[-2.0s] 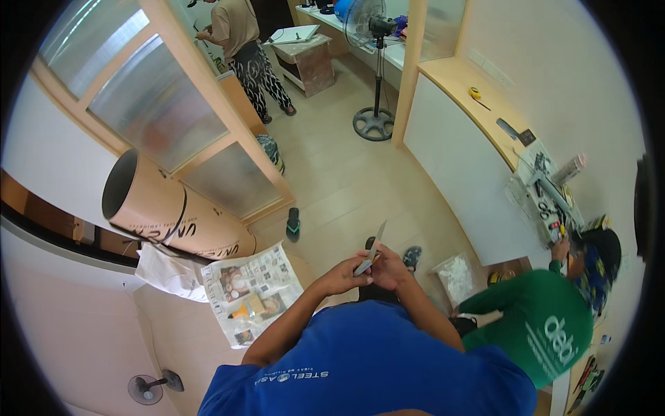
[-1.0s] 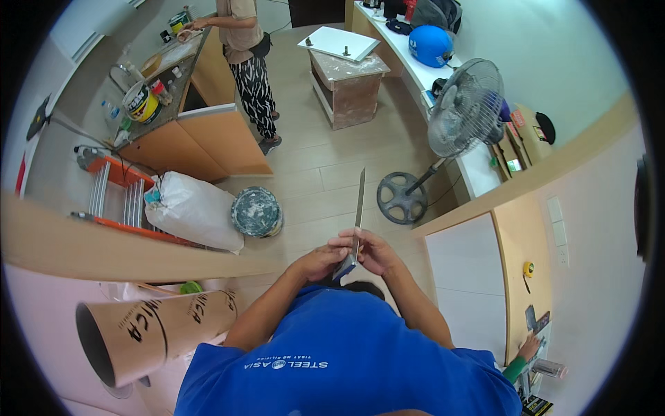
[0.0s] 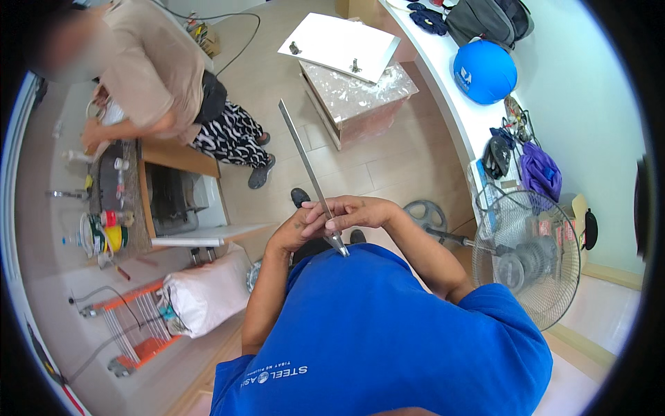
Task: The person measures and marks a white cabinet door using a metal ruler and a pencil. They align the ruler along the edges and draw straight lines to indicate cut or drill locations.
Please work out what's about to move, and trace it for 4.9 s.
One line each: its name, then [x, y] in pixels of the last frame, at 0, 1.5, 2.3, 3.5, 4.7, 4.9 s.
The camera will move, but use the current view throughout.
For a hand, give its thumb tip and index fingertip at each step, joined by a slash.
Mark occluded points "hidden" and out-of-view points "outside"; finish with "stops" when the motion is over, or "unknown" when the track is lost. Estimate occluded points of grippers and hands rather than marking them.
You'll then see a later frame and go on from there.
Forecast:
metal L-shaped try square ruler: [313, 179] [349, 12] outside [312, 25] [321, 34] [322, 33]
yellow pencil: hidden hidden [285, 28] [288, 1] [304, 25] [306, 24]
left hand: [331, 227]/[337, 214] [324, 27]/[332, 30] [280, 29]/[281, 29] [284, 1]/[285, 1] [305, 27]/[304, 30] [308, 27]/[307, 30]
right hand: [330, 229]/[310, 223] [315, 20]/[313, 11] [295, 2]/[299, 7] [312, 21]/[307, 25] [318, 31]/[311, 35] [318, 29]/[312, 33]

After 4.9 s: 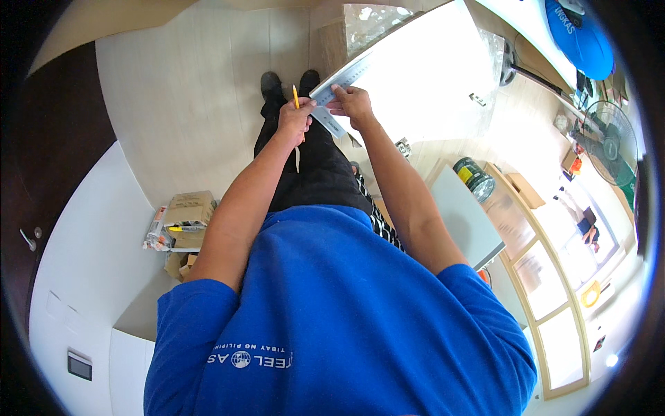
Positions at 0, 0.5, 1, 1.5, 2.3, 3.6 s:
right hand: [332, 85]/[333, 97] [358, 75]/[385, 45] [350, 80]/[390, 43] [351, 78]/[391, 40] [347, 83]/[388, 46] [346, 84]/[386, 45]

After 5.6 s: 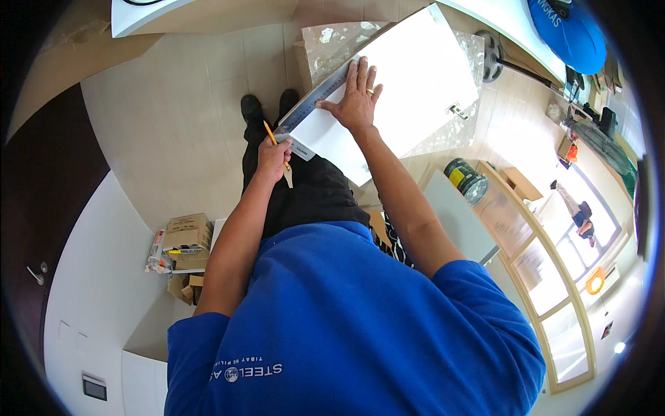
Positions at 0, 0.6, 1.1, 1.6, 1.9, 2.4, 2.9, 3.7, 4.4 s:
yellow pencil: [275, 144] [275, 140] [276, 139] [274, 139] [273, 139] [255, 123] [262, 125] stops
left hand: [291, 138]/[287, 136] [293, 135]/[288, 132] [293, 135]/[288, 133] [291, 135]/[287, 133] [290, 135]/[287, 134] [259, 130]/[261, 128] [262, 136]/[267, 129] [281, 125]/[278, 126] [282, 126]/[278, 124]

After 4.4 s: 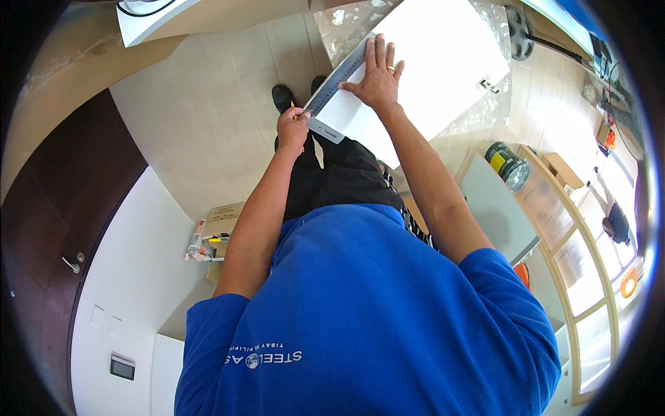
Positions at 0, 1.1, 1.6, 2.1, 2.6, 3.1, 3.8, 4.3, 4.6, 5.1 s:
yellow pencil: [294, 113] [277, 111] [291, 127] [290, 125] [303, 104] [327, 60] [360, 17] [352, 20] [341, 32] [297, 93]
left hand: [310, 113]/[306, 111] [289, 118]/[291, 113] [301, 118]/[300, 110] [302, 116]/[300, 109] [313, 97]/[313, 91] [339, 61]/[336, 61] [371, 25]/[363, 26] [365, 25]/[365, 26] [356, 36]/[356, 37] [312, 91]/[312, 90]

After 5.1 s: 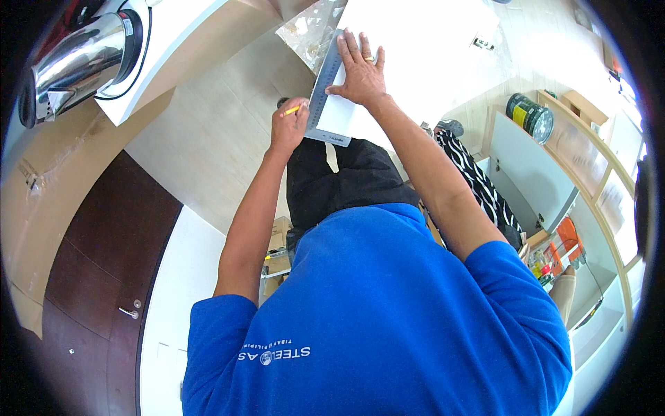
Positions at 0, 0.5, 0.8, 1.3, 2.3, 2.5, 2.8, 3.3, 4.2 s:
metal L-shaped try square ruler: [322, 89] [322, 91] [327, 102] [411, 153] [460, 114] [459, 109] [422, 107] outside hidden
yellow pencil: [292, 110] [294, 121] [305, 136] [352, 161] [219, 143] [205, 110] outside outside outside
left hand: [305, 104]/[305, 103] [305, 126]/[308, 126] [319, 141]/[321, 143] [357, 165]/[356, 160] [222, 147]/[220, 144] [212, 114]/[213, 116] outside outside [186, 5]/outside

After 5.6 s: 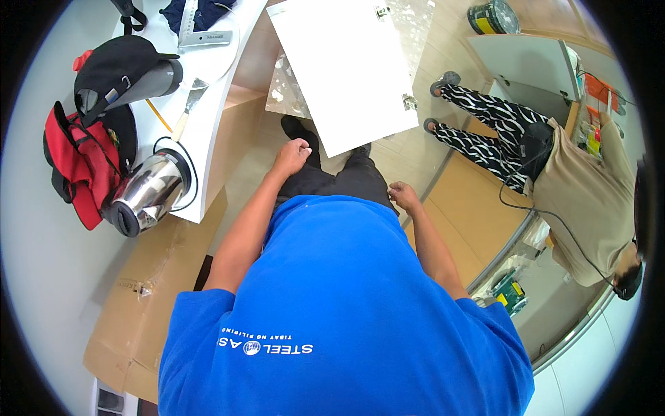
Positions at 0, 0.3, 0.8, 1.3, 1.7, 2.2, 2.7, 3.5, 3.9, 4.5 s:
left hand: [308, 150]/[305, 146] [294, 163]/[293, 164] [330, 184]/[328, 185] [352, 159]/[348, 159] [381, 162]/[372, 150] [439, 137]/[429, 129] [447, 100]/[436, 95] [443, 5]/[434, 6] outside outside
right hand: [389, 189]/[390, 186] [413, 172]/[413, 167] [461, 184]/[459, 183] [452, 195]/[451, 191] [443, 212]/[441, 208] [462, 197]/[458, 192] [487, 178]/[485, 177] [551, 158]/[551, 164] [570, 186]/[570, 193] [500, 20]/[496, 23]

